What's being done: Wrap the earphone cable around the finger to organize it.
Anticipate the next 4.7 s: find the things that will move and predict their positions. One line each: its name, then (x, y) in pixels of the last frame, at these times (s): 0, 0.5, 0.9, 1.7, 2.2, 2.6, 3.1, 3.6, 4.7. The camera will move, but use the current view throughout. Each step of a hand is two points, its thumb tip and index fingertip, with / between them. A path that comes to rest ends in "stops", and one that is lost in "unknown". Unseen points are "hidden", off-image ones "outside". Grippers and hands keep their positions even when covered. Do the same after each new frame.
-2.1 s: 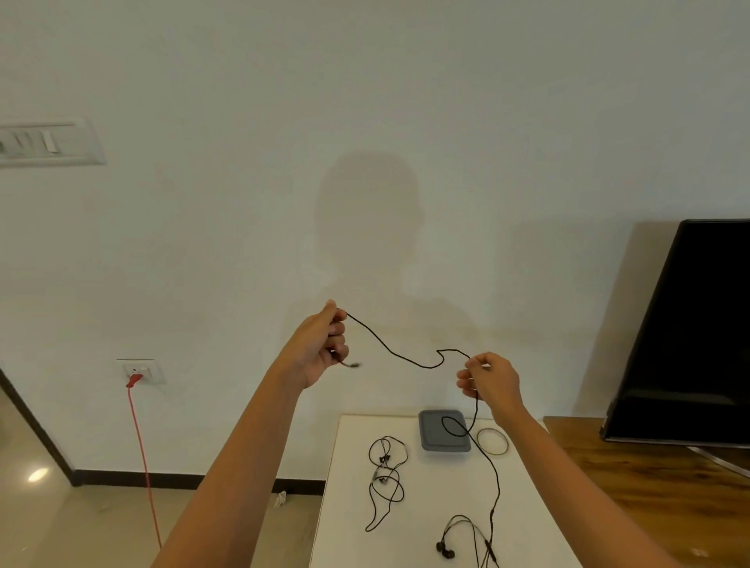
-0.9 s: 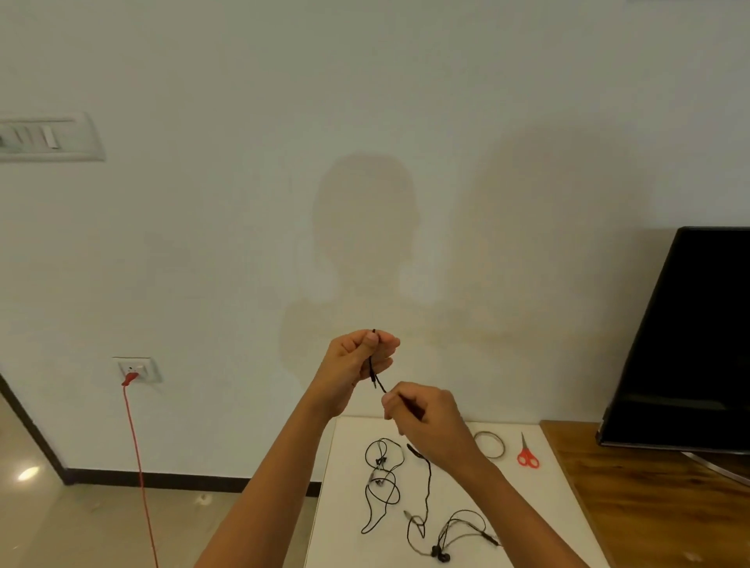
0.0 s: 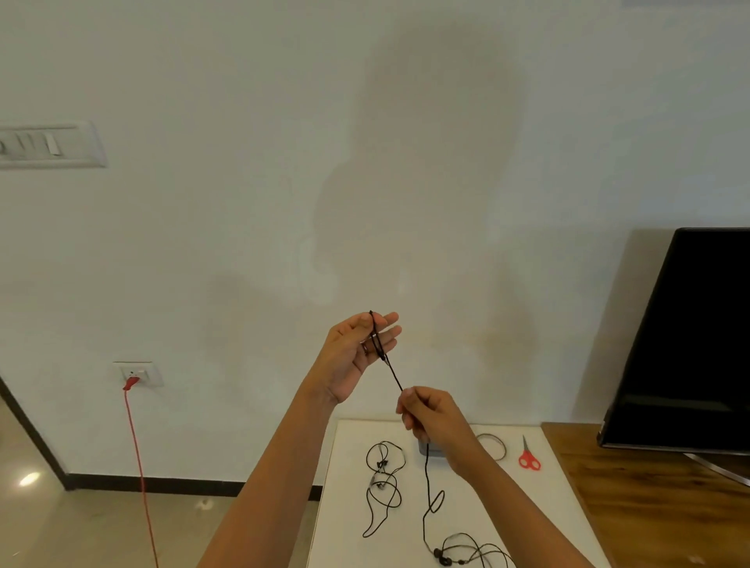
black wired earphones: (387, 363) (366, 346) (395, 371) (379, 366) (397, 362) (380, 355) (397, 360) (383, 357) (383, 370)
left hand: (373, 320)/(389, 326) (359, 315)/(377, 321) (398, 355)/(415, 370) (382, 342)/(396, 356) (394, 337)/(405, 358) (384, 338)/(397, 357) (394, 342)/(407, 361) (381, 341)/(402, 344) (384, 352)/(403, 364)
right hand: (405, 389)/(396, 414) (417, 391)/(418, 400) (402, 333)/(410, 346) (398, 374)/(402, 406) (405, 341)/(397, 350) (388, 381)/(385, 410) (406, 341)/(397, 351) (393, 368)/(393, 390) (389, 407)/(388, 418)

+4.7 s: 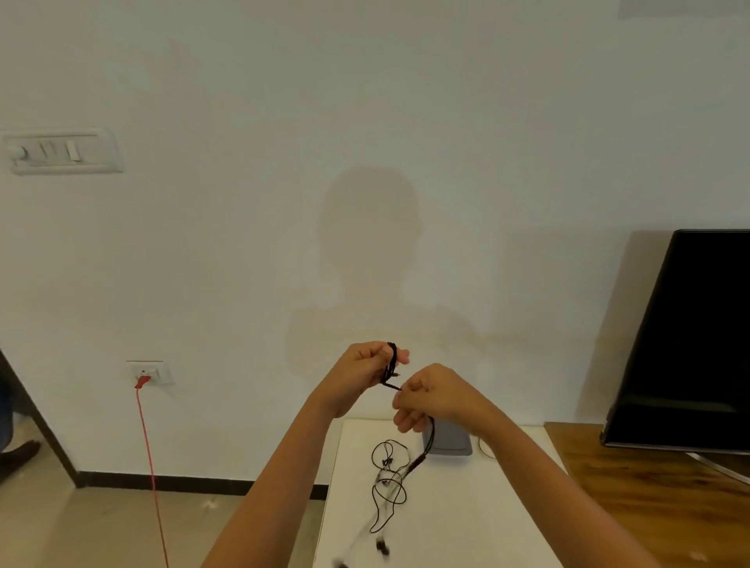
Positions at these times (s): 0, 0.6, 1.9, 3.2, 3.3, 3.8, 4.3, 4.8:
black wired earphones: (390, 365) (398, 362) (397, 378) (384, 380) (381, 379) (395, 386) (405, 379) (418, 393)
left hand: (390, 349)/(409, 360) (395, 346)/(408, 359) (390, 354)/(396, 367) (382, 382)/(397, 399) (384, 386)/(397, 400) (375, 377)/(390, 390) (375, 359)/(411, 372) (408, 364)/(423, 385)
right hand: (396, 401)/(395, 411) (409, 359)/(407, 373) (397, 363)/(387, 372) (384, 363)/(379, 376) (382, 369)/(379, 380) (394, 365)/(384, 371) (418, 363)/(408, 366) (411, 367)/(408, 358)

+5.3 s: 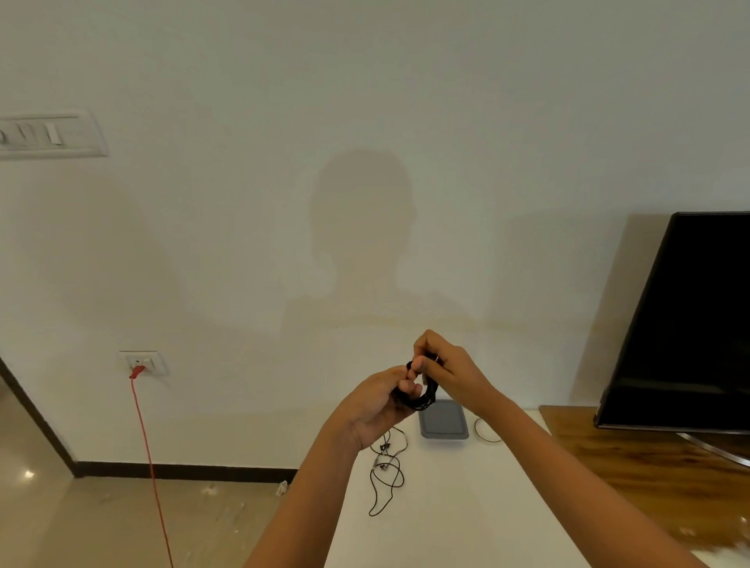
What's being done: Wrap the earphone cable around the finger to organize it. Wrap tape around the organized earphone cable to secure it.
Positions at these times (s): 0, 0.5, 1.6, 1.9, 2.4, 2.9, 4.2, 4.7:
black wired earphones: (417, 389) (415, 402) (410, 431) (408, 419) (412, 374) (396, 378) (384, 403) (387, 424)
roll of tape: (487, 430) (487, 430) (483, 450) (452, 418) (445, 383) (436, 398) (433, 429) (429, 425)
left hand: (406, 371)/(413, 377) (409, 384)/(413, 397) (399, 421)/(406, 429) (399, 414)/(404, 418) (429, 364)/(435, 372) (422, 371)/(424, 386) (417, 394)/(424, 392) (400, 391)/(404, 404)
right hand: (410, 358)/(418, 363) (421, 366)/(409, 379) (479, 461)/(484, 461) (463, 420)/(459, 420) (458, 400)/(449, 406) (437, 403)/(426, 406) (438, 428)/(423, 443) (446, 448)/(432, 448)

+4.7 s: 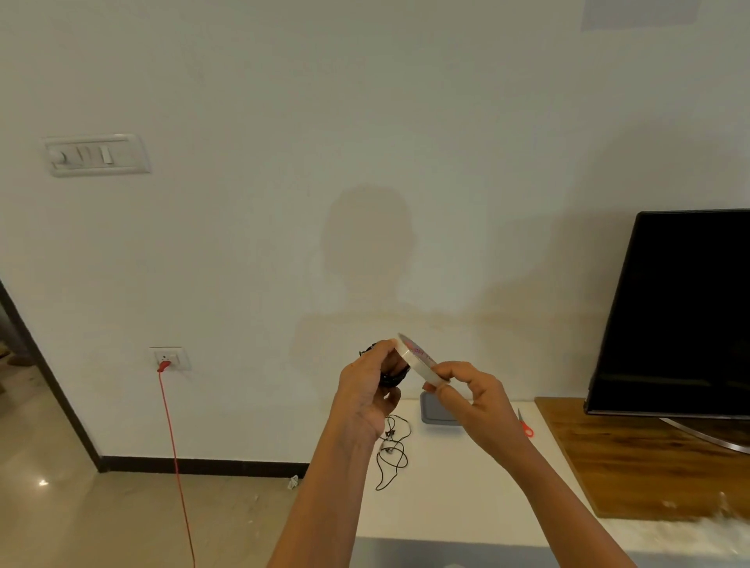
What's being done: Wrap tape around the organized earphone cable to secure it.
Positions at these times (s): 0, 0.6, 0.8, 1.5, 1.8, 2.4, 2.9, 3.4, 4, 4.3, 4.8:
black wired earphones: (388, 368) (393, 371) (391, 371) (386, 373) (388, 367) (391, 373) (375, 377) (394, 362) (398, 368) (398, 369) (379, 364)
roll of tape: (418, 361) (422, 369) (419, 368) (410, 363) (418, 361) (418, 366) (436, 387) (435, 386) (439, 378) (440, 379) (422, 380)
left hand: (397, 344)/(401, 351) (406, 342)/(414, 353) (400, 341)/(409, 349) (388, 339)/(402, 346) (403, 340)/(410, 366) (397, 340)/(409, 352) (378, 354)/(380, 378) (432, 376)/(421, 370) (424, 371)/(420, 371) (424, 371)/(421, 376) (406, 351)/(403, 385)
right hand: (433, 384)/(422, 383) (442, 384)/(420, 377) (437, 379)/(423, 377) (435, 375)/(420, 372) (424, 371)/(418, 377) (436, 380)/(416, 378) (443, 376)/(439, 362) (428, 383)/(430, 367) (430, 384)/(431, 367) (430, 385)/(431, 366) (438, 388)/(426, 380)

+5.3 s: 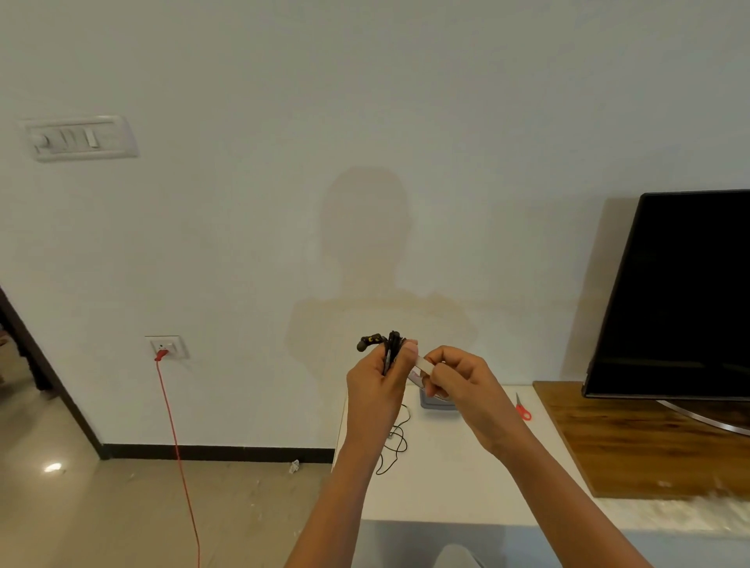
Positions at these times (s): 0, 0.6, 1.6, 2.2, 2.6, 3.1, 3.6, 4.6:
left hand: (412, 339)/(412, 355) (406, 343)/(400, 378) (388, 336)/(401, 370) (401, 339)/(396, 376) (400, 334)/(390, 374) stops
right hand: (428, 370)/(419, 380) (431, 378)/(410, 378) (440, 385)/(409, 369) (432, 363)/(417, 387) (430, 366)/(409, 382) (432, 375)/(408, 382) stops

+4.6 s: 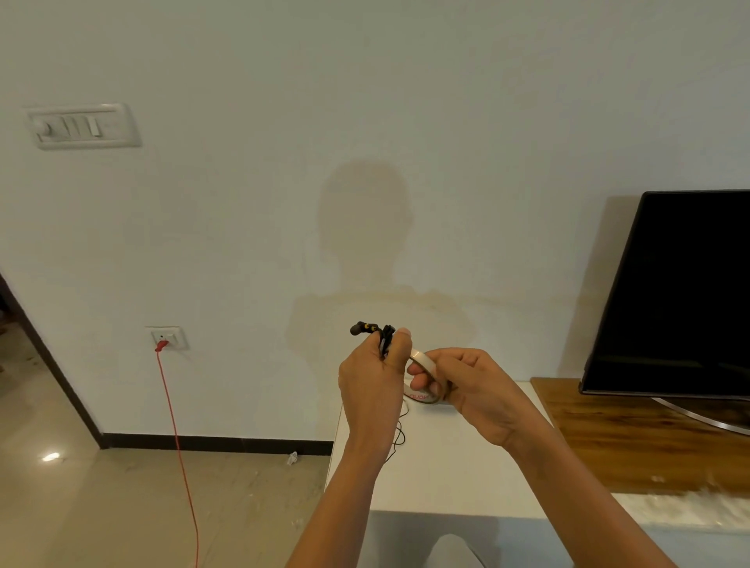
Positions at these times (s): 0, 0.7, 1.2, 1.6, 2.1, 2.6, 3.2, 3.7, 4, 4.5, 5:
black wired earphones: (382, 337) (389, 336) (388, 337) (385, 340) (380, 345) (398, 344) (402, 340) (407, 354) (414, 389) (404, 383) (400, 396)
roll of tape: (422, 376) (429, 376) (427, 376) (424, 379) (435, 358) (442, 354) (442, 354) (446, 366) (446, 387) (454, 424) (443, 453)
left hand: (402, 329)/(391, 368) (407, 326)/(394, 367) (407, 326)/(394, 368) (402, 329)/(392, 371) (413, 346)/(411, 337) (428, 346)/(421, 354) (423, 348)/(416, 358) (423, 354)/(422, 382) (408, 363)/(433, 382) (405, 381)/(419, 406) (411, 408)/(405, 423)
right hand: (431, 367)/(408, 375) (436, 357)/(413, 371) (435, 366)/(413, 370) (432, 372)/(408, 373) (439, 361)/(434, 344) (435, 365)/(437, 344) (431, 363)/(435, 343) (442, 358)/(434, 356) (440, 373)/(437, 377) (429, 374)/(429, 381) (415, 411)/(415, 413)

